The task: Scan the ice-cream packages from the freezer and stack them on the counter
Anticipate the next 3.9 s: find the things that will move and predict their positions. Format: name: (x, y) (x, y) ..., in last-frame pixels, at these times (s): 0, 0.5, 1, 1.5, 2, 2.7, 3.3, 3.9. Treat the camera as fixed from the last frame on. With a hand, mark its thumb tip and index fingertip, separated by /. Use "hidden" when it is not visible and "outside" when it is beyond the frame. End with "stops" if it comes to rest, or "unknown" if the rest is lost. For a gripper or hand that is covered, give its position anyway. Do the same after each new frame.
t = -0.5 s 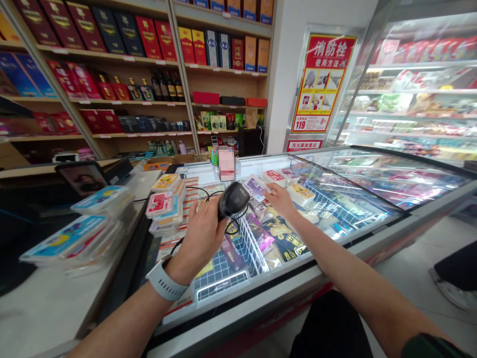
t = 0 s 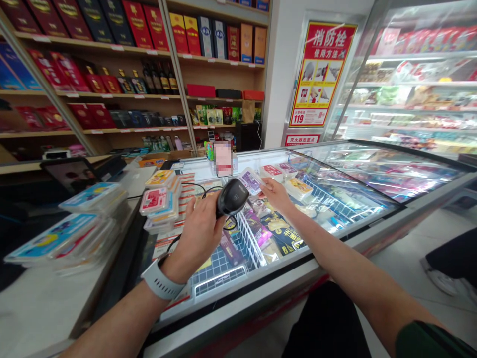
purple-label ice-cream box: (251, 182) (251, 182) (251, 181) (251, 181) (251, 181) (250, 182) (265, 171) (299, 183)
right hand: (259, 186)/(258, 183) (259, 186)/(258, 183) (259, 186)/(257, 182) (259, 186)/(256, 182) (259, 186)/(256, 182) (259, 186)/(257, 181) (274, 179)/(274, 172) (307, 188)/(305, 183)

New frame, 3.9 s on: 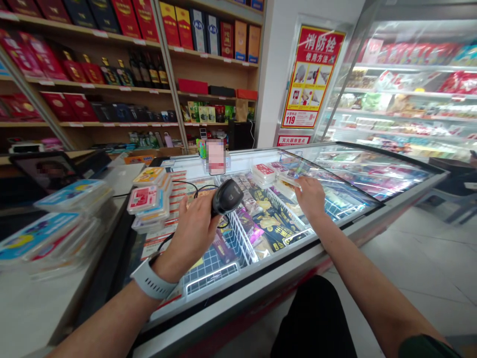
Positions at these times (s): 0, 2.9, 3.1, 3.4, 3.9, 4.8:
red-label ice-cream box: (142, 198) hidden (209, 188) (243, 181) (247, 177) (249, 177)

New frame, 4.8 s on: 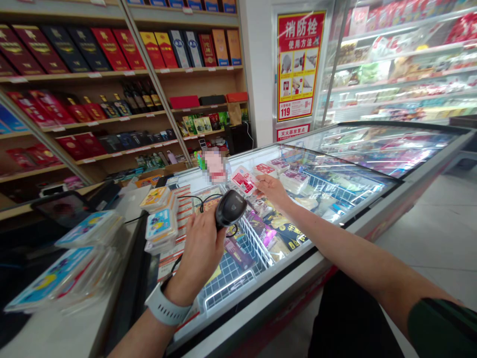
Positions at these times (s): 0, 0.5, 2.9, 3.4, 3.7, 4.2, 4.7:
red-label ice-cream box: (244, 182) (249, 177) (294, 174) stops
blue-label ice-cream box: (159, 223) (159, 223) (159, 223) (161, 229) (184, 213) (220, 188) (247, 177)
right hand: (253, 183)/(254, 181) (259, 179)/(259, 175) (208, 221)/(199, 212) (173, 240)/(159, 226) unknown

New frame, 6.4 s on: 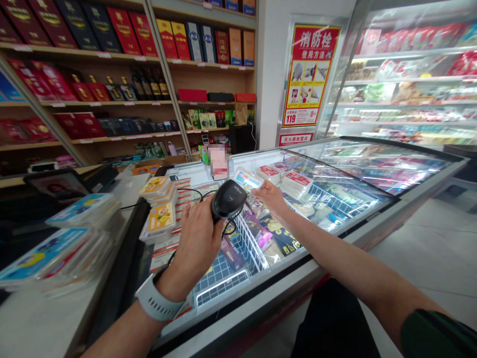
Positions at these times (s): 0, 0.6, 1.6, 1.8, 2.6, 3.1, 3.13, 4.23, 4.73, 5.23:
blue-label ice-cream box: (248, 181) (248, 181) (249, 181) (258, 184) (284, 193) (279, 193) (279, 193) (285, 196) stops
right hand: (252, 191)/(261, 191) (251, 191)/(261, 192) (253, 190)/(262, 190) (264, 191)/(271, 189) (294, 201)/(290, 203) (283, 202)/(278, 195) (281, 202)/(276, 194) unknown

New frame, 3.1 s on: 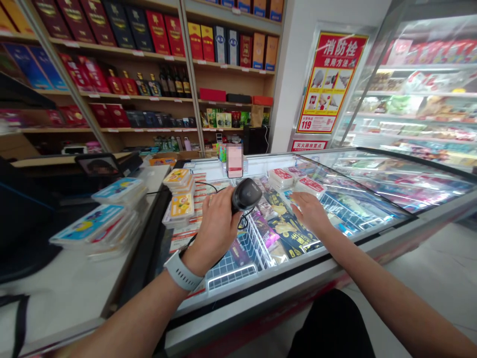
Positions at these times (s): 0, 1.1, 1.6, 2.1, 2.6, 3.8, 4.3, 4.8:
yellow-label ice-cream box: (181, 205) hidden hidden hidden (260, 184) (265, 180) stops

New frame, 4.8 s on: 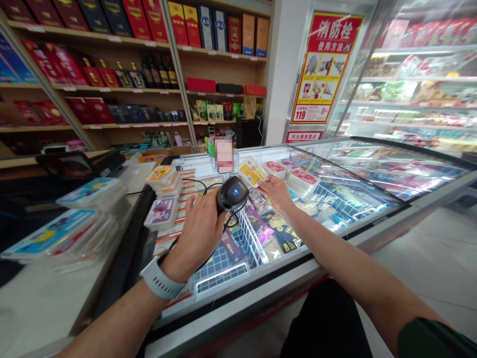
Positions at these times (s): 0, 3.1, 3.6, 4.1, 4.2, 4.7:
black handheld barcode scanner: (232, 195) (236, 195) (222, 189) stops
yellow-label ice-cream box: (253, 172) (281, 192) stops
purple-label ice-cream box: (161, 211) hidden (249, 181) (249, 176) stops
right hand: (257, 182)/(265, 184) (233, 192)/(235, 190) (252, 187)/(255, 189) (255, 182)/(256, 183) stops

